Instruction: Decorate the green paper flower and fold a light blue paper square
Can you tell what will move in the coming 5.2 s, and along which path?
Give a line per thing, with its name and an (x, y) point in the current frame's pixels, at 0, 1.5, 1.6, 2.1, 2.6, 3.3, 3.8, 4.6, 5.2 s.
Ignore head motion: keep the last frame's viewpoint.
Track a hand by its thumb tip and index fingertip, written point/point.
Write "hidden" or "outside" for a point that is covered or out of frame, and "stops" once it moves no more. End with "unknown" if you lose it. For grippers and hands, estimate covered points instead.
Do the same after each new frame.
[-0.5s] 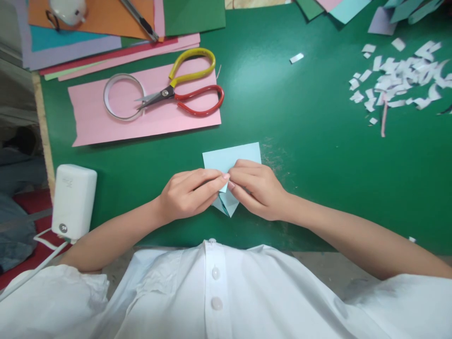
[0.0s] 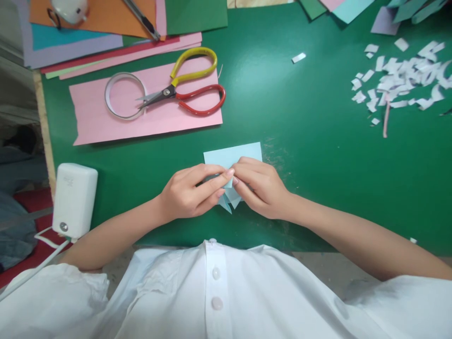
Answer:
light blue folded origami paper: (229, 192) (223, 185) (223, 184) (224, 183) (224, 183) (221, 187) (220, 189) (224, 190) (225, 191)
left hand: (222, 189)/(237, 175) (227, 184)/(209, 187) (229, 187)/(209, 187) (228, 184)/(213, 186) (229, 187)/(211, 190) (223, 175)/(214, 187) (223, 176)/(214, 190) (224, 179)/(218, 190) (226, 183)/(219, 190)
right hand: (231, 177)/(238, 190) (230, 182)/(232, 187) (231, 179)/(232, 185) (231, 178)/(235, 185) (230, 178)/(234, 182) (226, 189)/(227, 181) (225, 191)/(227, 183) (229, 182)/(230, 186) (228, 183)/(228, 185)

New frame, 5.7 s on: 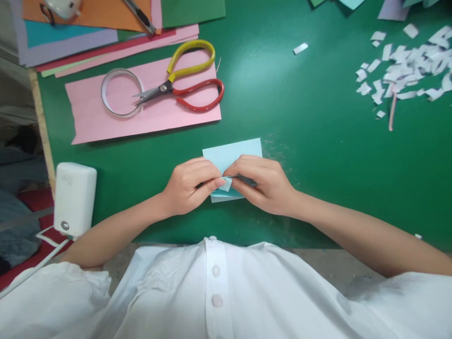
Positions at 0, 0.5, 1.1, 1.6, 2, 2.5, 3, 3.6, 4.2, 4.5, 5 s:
light blue folded origami paper: (225, 187) (225, 187) (224, 189) (225, 190) (226, 193) (226, 194) (228, 176) (228, 171) (225, 173) stops
left hand: (225, 179)/(218, 188) (224, 179)/(217, 188) (221, 176)/(213, 189) (225, 178)/(215, 189) (225, 184)/(210, 191) (226, 187)/(215, 193) (218, 171)/(211, 180) (222, 176)/(217, 181) (221, 174)/(208, 185) (217, 167)/(200, 186) (215, 165)/(197, 187)
right hand: (229, 177)/(226, 183) (230, 176)/(223, 182) (229, 177)/(222, 181) (228, 174)/(230, 184) (229, 176)/(231, 186) (224, 181)/(229, 189) (229, 197)/(230, 157) (224, 181)/(229, 168) (233, 173)/(231, 165) (235, 172)/(232, 162) (236, 171)/(231, 160)

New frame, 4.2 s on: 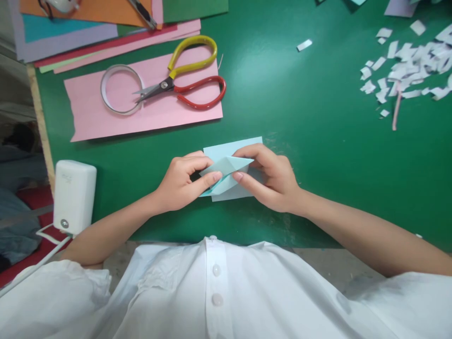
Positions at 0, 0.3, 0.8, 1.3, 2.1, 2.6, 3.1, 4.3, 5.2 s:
light blue folded origami paper: (226, 172) (226, 172) (226, 174) (228, 175) (228, 183) (228, 183) (229, 187) (233, 182) (230, 185)
left hand: (222, 173)/(209, 184) (219, 166)/(201, 185) (217, 164)/(198, 186) (222, 172)/(221, 180) (224, 175)/(223, 180) (223, 176)/(221, 183) (222, 176)/(223, 183) (221, 173)/(219, 177) (228, 176)/(222, 183)
right hand: (234, 172)/(233, 163) (237, 171)/(234, 161) (237, 170)/(233, 159) (242, 169)/(231, 165) (238, 174)/(228, 175) (239, 172)/(227, 177) (235, 174)/(227, 178) (244, 183)/(234, 155) (230, 171)/(235, 180)

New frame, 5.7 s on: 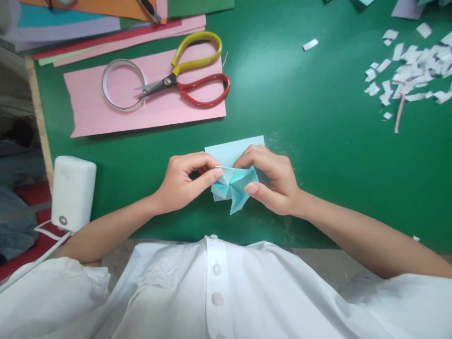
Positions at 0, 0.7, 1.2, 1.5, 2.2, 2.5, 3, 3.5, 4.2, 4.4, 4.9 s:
light blue folded origami paper: (234, 185) (233, 185) (231, 188) (232, 188) (231, 185) (228, 174) (231, 172) (232, 172) (226, 180) (226, 186) (226, 189)
left hand: (224, 171)/(220, 179) (232, 182)/(222, 184) (231, 183)/(210, 191) (228, 178)/(216, 192) (225, 184)/(218, 189) (224, 174)/(225, 177) (230, 195)/(225, 155) (224, 177)/(224, 173) (220, 173)/(221, 159) (218, 170)/(223, 169) (214, 171)/(227, 175)
right hand: (244, 188)/(238, 177) (235, 168)/(241, 179) (229, 172)/(235, 181) (230, 172)/(236, 182) (233, 169)/(239, 180) (237, 165)/(248, 179) (242, 160)/(250, 177) (243, 159)/(249, 176) (236, 173)/(241, 183) (232, 178)/(239, 186) (232, 175)/(236, 184)

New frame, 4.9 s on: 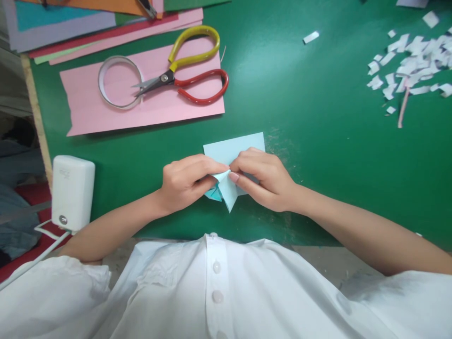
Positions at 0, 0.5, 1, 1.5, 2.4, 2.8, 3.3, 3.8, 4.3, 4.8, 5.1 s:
left hand: (213, 169)/(226, 173) (215, 170)/(227, 173) (216, 170)/(226, 172) (220, 177)/(234, 169) (234, 187)/(223, 176) (232, 183)/(222, 178) (226, 167)/(218, 171) (225, 166)/(219, 176) (231, 176)/(222, 179) (228, 171)/(214, 180) (226, 169)/(211, 181)

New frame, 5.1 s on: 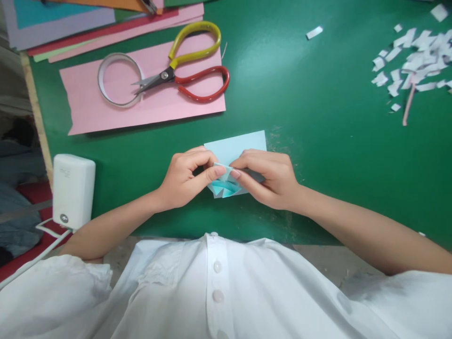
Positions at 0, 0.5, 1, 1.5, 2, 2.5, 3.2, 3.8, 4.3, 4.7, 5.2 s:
light blue folded origami paper: (225, 181) (226, 184) (225, 188) (226, 187) (227, 162) (228, 162) (232, 171) (230, 176) stops
left hand: (227, 168)/(212, 180) (231, 173)/(217, 181) (229, 173)/(217, 185) (229, 182)/(216, 187) (227, 162)/(213, 171) (214, 152)/(200, 176) (227, 171)/(219, 183) (225, 165)/(226, 170) (225, 168)/(227, 172) (226, 168)/(225, 174) (222, 163)/(226, 170)
right hand: (232, 171)/(231, 179) (231, 172)/(235, 183) (231, 174)/(237, 187) (230, 173)/(233, 183) (229, 174)/(235, 147) (240, 162)/(236, 146) (245, 160)/(235, 158) (242, 165)/(230, 166) (241, 164)/(228, 167) (237, 170)/(223, 167) (236, 160)/(230, 159)

